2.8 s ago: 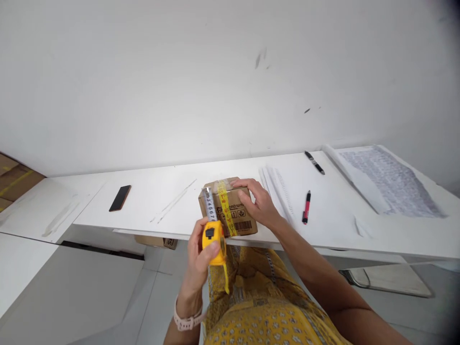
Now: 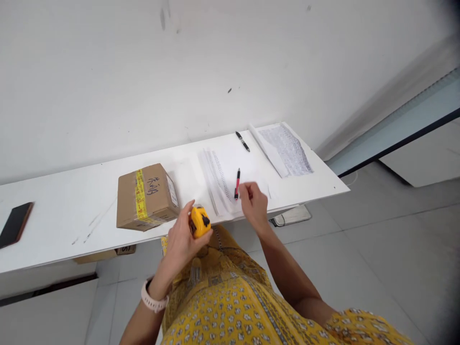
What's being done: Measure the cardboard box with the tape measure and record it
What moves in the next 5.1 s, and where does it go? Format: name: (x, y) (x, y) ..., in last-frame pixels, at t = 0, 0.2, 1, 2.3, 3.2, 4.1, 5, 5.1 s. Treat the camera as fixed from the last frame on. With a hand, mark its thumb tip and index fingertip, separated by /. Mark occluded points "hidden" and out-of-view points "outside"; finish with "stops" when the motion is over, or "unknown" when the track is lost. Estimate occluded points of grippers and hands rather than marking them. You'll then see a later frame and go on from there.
yellow tape measure: (200, 221) (197, 190) (193, 189) stops
red pen: (237, 184) (237, 184) (243, 178) (249, 212) stops
left hand: (206, 229)/(193, 202) (202, 201)/(201, 182) (227, 217)/(231, 214) (226, 222)/(229, 218) stops
right hand: (240, 185)/(237, 191) (232, 176)/(240, 174) (243, 179)/(243, 172) (231, 207)/(235, 210) (231, 210)/(238, 216) stops

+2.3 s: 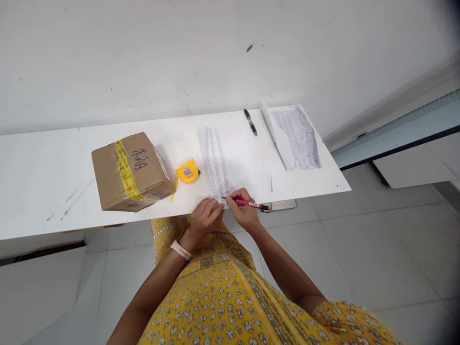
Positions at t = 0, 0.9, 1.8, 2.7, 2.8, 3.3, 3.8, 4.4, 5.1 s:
yellow tape measure: (188, 172) (188, 172) (188, 172) (188, 172) (188, 172) (188, 172) (188, 172) (188, 172) (185, 210)
red pen: (247, 203) (246, 205) (247, 206) (249, 205) (248, 206) (248, 205) (260, 201) (249, 175) (243, 181)
left hand: (220, 210)/(224, 206) (221, 211)/(224, 208) (221, 211)/(224, 208) (221, 210)/(224, 208) (221, 210)/(223, 208) (221, 211)/(224, 208) (221, 211)/(224, 208) (171, 227)/(175, 224) (166, 245)/(157, 228)
right hand: (228, 196)/(232, 200) (228, 199)/(234, 206) (228, 200)/(235, 207) (230, 199)/(236, 206) (230, 199)/(235, 206) (230, 198)/(236, 205) (240, 192)/(243, 198) (240, 184)/(234, 174) (186, 209)/(175, 199)

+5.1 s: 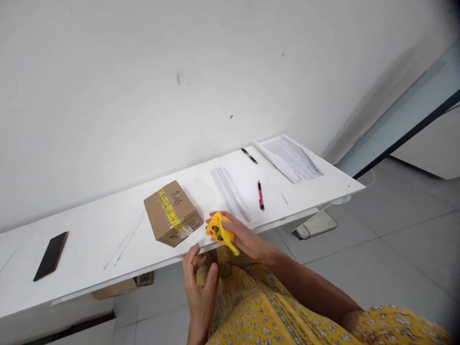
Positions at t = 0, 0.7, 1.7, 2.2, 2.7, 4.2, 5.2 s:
yellow tape measure: (219, 228) (201, 261) (195, 281) (207, 305) (201, 263) (127, 272) (135, 236)
left hand: (210, 263)/(200, 247) (209, 269)/(194, 249) (185, 300)/(187, 262) (208, 312)/(218, 282) (184, 248)/(204, 238) (131, 276)/(132, 257) (139, 236)/(141, 226)
right hand: (220, 223)/(210, 219) (215, 239)/(203, 243) (204, 256)/(206, 255) (184, 262)/(194, 265) unknown

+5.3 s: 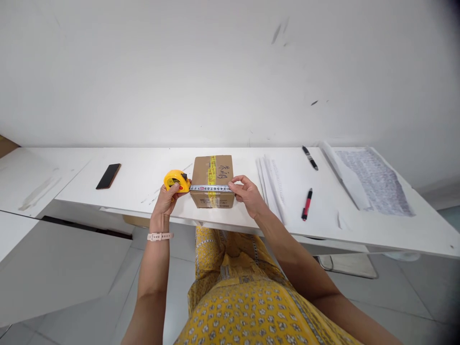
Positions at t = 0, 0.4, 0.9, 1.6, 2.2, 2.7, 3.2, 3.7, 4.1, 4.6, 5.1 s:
cardboard box with yellow tape: (213, 181) (213, 181) (213, 181) (213, 181) (208, 177) (208, 171) (208, 172) (209, 168) (209, 168) (205, 173) (206, 169)
yellow tape measure: (177, 182) (175, 184) (193, 225) (223, 275) (204, 233) (211, 199) (216, 200) (208, 212) (211, 212) (211, 251) (249, 260)
left hand: (179, 183)/(182, 177) (178, 187)/(182, 178) (197, 239)/(193, 217) (226, 246)/(226, 255) (205, 205)/(203, 213) (212, 175)/(209, 183) (217, 179)/(213, 186) (213, 192)/(209, 197) (216, 191)/(211, 198) (216, 225)/(211, 231) unknown
right hand: (228, 183)/(233, 184) (228, 184)/(233, 185) (234, 196)/(240, 204) (223, 224)/(224, 222) (210, 181)/(208, 168) (210, 158)/(210, 157) (211, 154)/(211, 158) (210, 145)/(216, 152) (211, 145)/(215, 152) (209, 178)/(208, 173) (266, 208)/(257, 203)

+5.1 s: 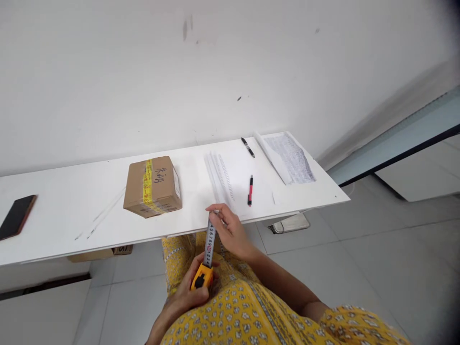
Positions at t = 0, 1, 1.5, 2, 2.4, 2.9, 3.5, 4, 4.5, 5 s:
yellow tape measure: (202, 279) (196, 190) stops
red pen: (250, 190) (260, 187) (272, 189) (266, 216) stops
right hand: (210, 217)/(203, 213) (263, 182)/(254, 178) (267, 181)/(265, 184) (243, 207)/(245, 210) (242, 210)/(251, 217) stops

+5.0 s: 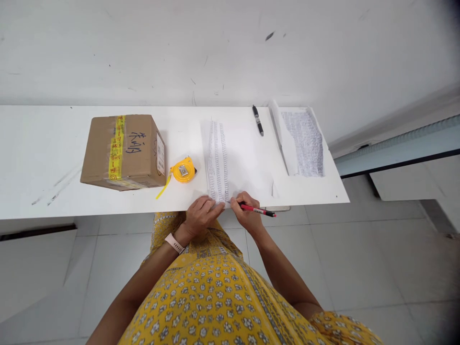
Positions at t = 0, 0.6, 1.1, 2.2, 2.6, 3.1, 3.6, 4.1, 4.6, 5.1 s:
yellow tape measure: (184, 171) (184, 171) (184, 171) (153, 234) (131, 256) (125, 235) (127, 225) (13, 217) (50, 171) (21, 184)
red pen: (253, 209) (253, 208) (248, 178) (233, 181) stops
left hand: (221, 209)/(224, 205) (222, 209)/(224, 205) (217, 209)/(219, 204) (157, 248)/(136, 212) (107, 286)/(123, 233) (78, 262)/(118, 234) (79, 242)/(119, 216) outside/(9, 190) (14, 163)/(49, 162) outside/(18, 181)
right hand: (233, 198)/(241, 208) (234, 198)/(242, 208) (250, 172)/(240, 166) (151, 216)/(152, 212) (102, 102)/(107, 118) (111, 118)/(118, 129) (110, 121)/(120, 130) (143, 148)/(145, 153) (137, 168)/(141, 173) (133, 172)/(141, 165)

